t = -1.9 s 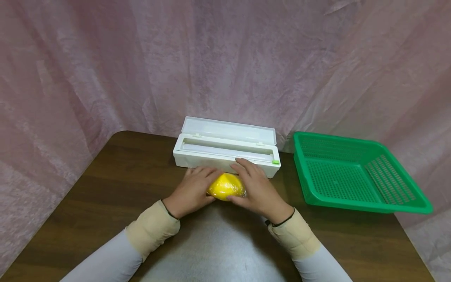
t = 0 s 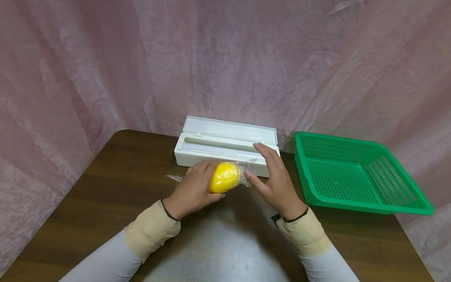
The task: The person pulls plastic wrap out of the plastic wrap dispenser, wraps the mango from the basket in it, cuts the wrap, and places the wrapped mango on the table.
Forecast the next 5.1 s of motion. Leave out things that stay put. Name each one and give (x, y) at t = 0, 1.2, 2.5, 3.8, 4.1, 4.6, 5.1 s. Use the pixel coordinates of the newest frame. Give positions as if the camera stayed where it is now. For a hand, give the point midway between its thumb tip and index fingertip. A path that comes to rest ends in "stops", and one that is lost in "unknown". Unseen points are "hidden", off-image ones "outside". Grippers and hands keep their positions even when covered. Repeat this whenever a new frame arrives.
yellow mango in plastic wrap: (221, 179) (229, 180) (230, 188) (228, 198) (229, 198) (232, 185) (232, 183)
left hand: (221, 178) (229, 180) (231, 188) (229, 195) (229, 195) (224, 186) (217, 183)
right hand: (247, 159) (223, 180) (225, 181) (227, 178) (229, 182) (240, 171) (240, 170)

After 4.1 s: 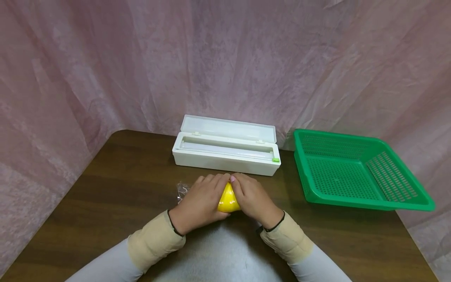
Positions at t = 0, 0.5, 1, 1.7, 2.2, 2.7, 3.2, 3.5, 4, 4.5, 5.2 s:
yellow mango in plastic wrap: (228, 197) (231, 184) (230, 182) (230, 178) (229, 177) (229, 177) (229, 177) (230, 176) (230, 175) (228, 176) (223, 183)
left hand: (228, 194) (223, 185) (215, 182) (211, 176) (212, 174) (215, 172) (213, 171) (215, 170) (224, 173) (219, 161) (212, 164)
right hand: (227, 181) (239, 170) (239, 168) (242, 165) (242, 165) (243, 165) (242, 165) (244, 163) (246, 161) (242, 163) (233, 168)

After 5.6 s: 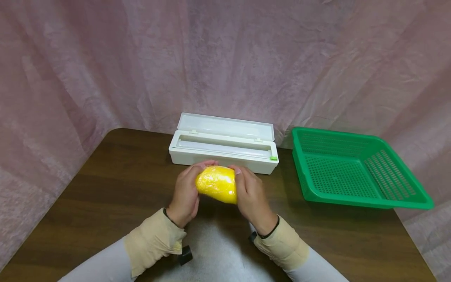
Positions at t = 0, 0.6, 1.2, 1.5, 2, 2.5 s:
left hand: (209, 164) (209, 159) (218, 168) (223, 173) (220, 183) (218, 185)
right hand: (230, 168) (233, 164) (231, 166) (233, 165) (230, 168) (225, 178)

